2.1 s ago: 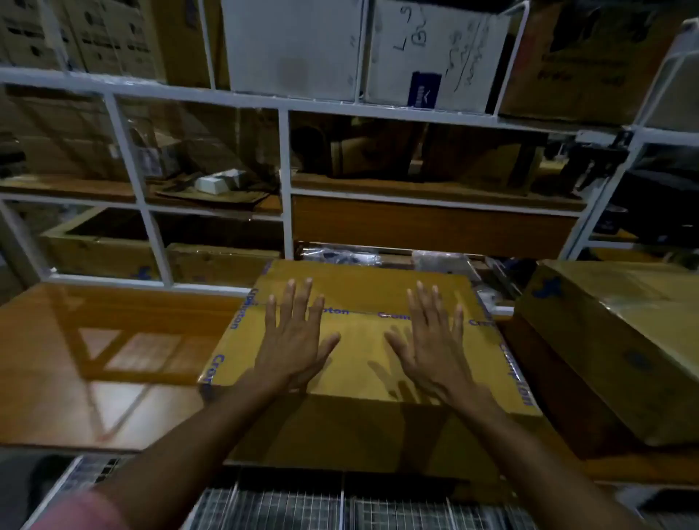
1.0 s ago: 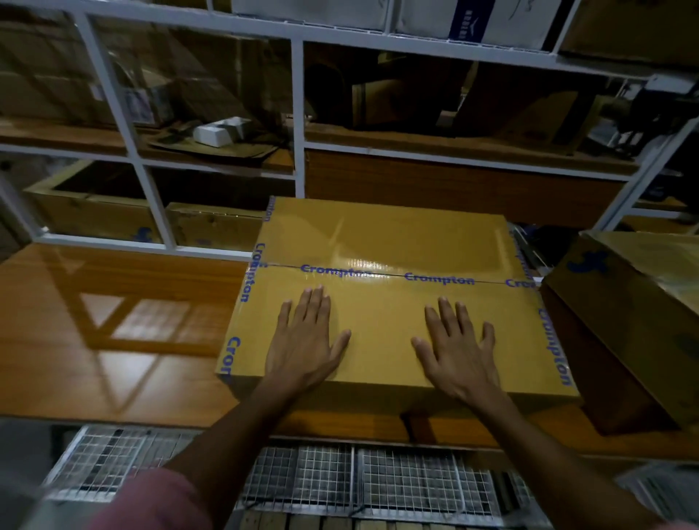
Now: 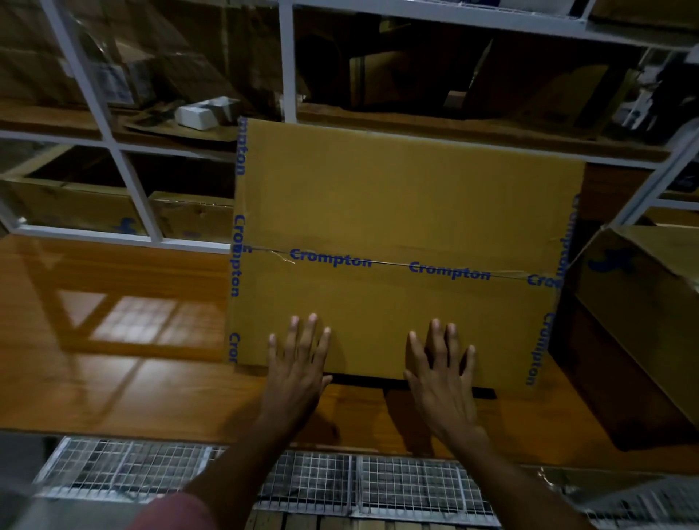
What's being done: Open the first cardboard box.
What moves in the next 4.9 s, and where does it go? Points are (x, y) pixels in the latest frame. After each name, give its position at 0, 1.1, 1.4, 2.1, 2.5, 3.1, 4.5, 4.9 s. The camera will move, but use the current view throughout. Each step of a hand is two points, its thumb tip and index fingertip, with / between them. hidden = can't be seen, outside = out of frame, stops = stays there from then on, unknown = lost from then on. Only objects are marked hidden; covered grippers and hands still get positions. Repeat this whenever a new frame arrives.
large yellow-brown Crompton cardboard box: (398, 260) (400, 264) (400, 260) (414, 292) (432, 306) (419, 381) (328, 346) (356, 379)
left hand: (326, 390)/(319, 332) (361, 238)/(345, 183) (366, 193)/(351, 113) (344, 298)/(332, 217) (376, 229)/(349, 203) (348, 417)/(317, 338) (311, 318)/(292, 280) (341, 245)/(309, 281)
right hand: (411, 373)/(419, 337) (404, 263)/(416, 210) (417, 220)/(422, 140) (460, 183)/(465, 191) (479, 244)/(484, 212) (464, 428)/(491, 367) (359, 275)/(374, 271) (409, 263)/(418, 280)

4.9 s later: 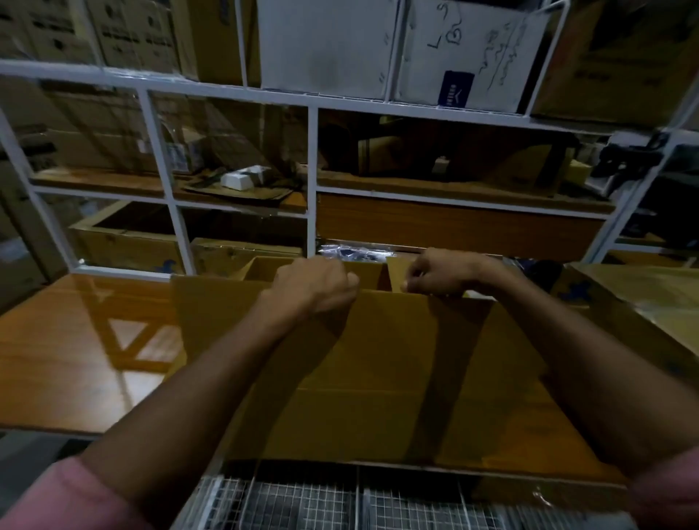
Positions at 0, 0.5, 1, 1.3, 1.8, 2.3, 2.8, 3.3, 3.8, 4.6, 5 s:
large yellow-brown Crompton cardboard box: (366, 355) (347, 368) (346, 360) (338, 374) (319, 372) (337, 369) (339, 371) (352, 362) (366, 369) (381, 365) (368, 367)
left hand: (356, 267)/(335, 290) (369, 419)/(348, 397) (356, 403)/(345, 402) (412, 404)/(391, 399) (390, 410)/(371, 402) (412, 421)/(400, 419) (383, 428)/(379, 395) (333, 418)/(327, 405) (291, 400)/(263, 382) (222, 342)/(218, 338) (295, 401)/(283, 393)
right hand: (402, 281)/(409, 294) (376, 420)/(371, 388) (395, 382)/(414, 345) (458, 351)/(478, 321) (490, 387)/(491, 387) (516, 398)/(520, 393) (418, 435)/(426, 402) (383, 426)/(385, 395) (352, 417)/(358, 393) (353, 411)/(361, 402) (354, 412)/(365, 408)

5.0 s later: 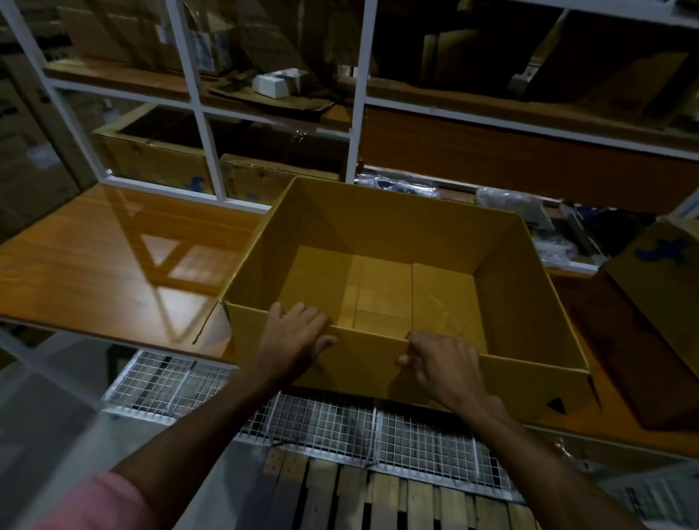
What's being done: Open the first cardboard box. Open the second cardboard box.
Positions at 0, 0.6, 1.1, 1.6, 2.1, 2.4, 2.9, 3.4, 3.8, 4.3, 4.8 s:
large yellow-brown Crompton cardboard box: (399, 306) (379, 292) stops
tan Flipkart cardboard box: (661, 284) (661, 284) (661, 284) outside outside outside outside outside outside outside outside
left hand: (336, 338)/(322, 327) (417, 321)/(401, 272) outside outside outside outside outside/(698, 235) outside outside outside outside
right hand: (397, 355)/(408, 352) (451, 337)/(473, 295) outside outside outside outside outside outside outside outside outside

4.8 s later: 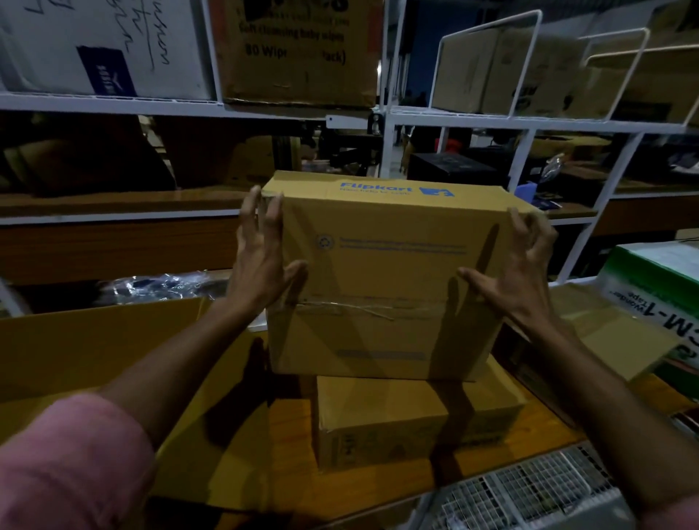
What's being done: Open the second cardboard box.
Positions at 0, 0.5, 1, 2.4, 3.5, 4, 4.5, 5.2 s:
tan Flipkart cardboard box: (393, 275) (405, 299) (418, 323) (431, 337) (467, 349) (458, 357) (437, 359) (434, 363)

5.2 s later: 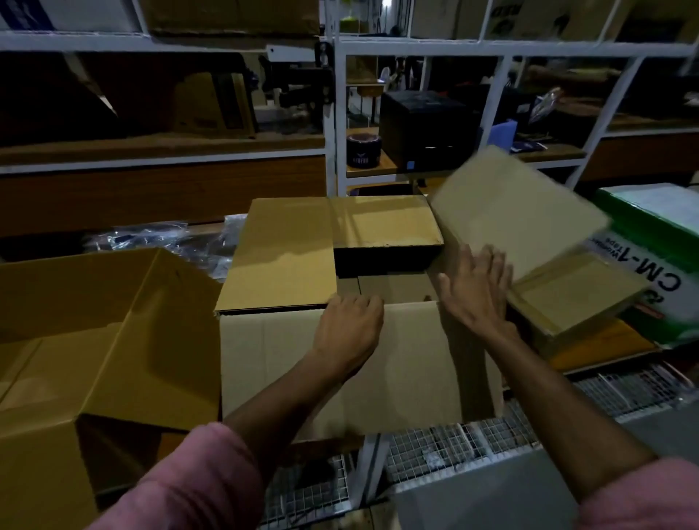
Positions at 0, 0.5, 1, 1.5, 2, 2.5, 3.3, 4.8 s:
tan Flipkart cardboard box: (355, 301) (356, 298) (357, 297) (357, 298) (362, 295) (363, 319) (342, 271) (369, 309)
left hand: (373, 309)/(371, 319) (384, 308)/(374, 316) (336, 272)/(324, 264) (248, 280)/(240, 267) (233, 292)/(242, 287) (271, 291)/(273, 297) (298, 222)/(282, 188) (316, 373)/(268, 319)
right hand: (443, 276)/(468, 249) (473, 277)/(475, 271) (372, 315)/(373, 308) (320, 339)/(322, 314) (332, 337)/(343, 332) (322, 293)/(332, 300) (315, 215)/(324, 184) (455, 361)/(477, 293)

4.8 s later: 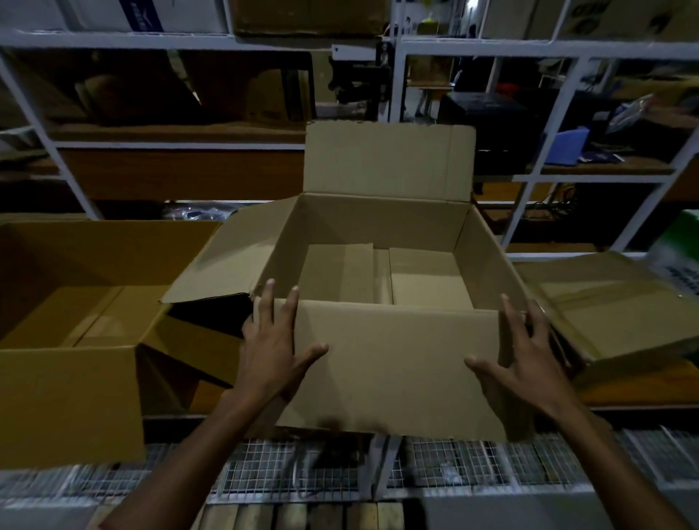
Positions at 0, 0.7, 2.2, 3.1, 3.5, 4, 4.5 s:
tan Flipkart cardboard box: (388, 295) (377, 247) outside outside outside outside outside
left hand: (329, 345)/(295, 290) (291, 326)/(253, 286) outside outside outside outside outside
right hand: (466, 359)/(501, 297) (471, 340)/(508, 302) (16, 283)/(47, 242) (34, 308)/(57, 307) (10, 346)/(41, 351) outside outside

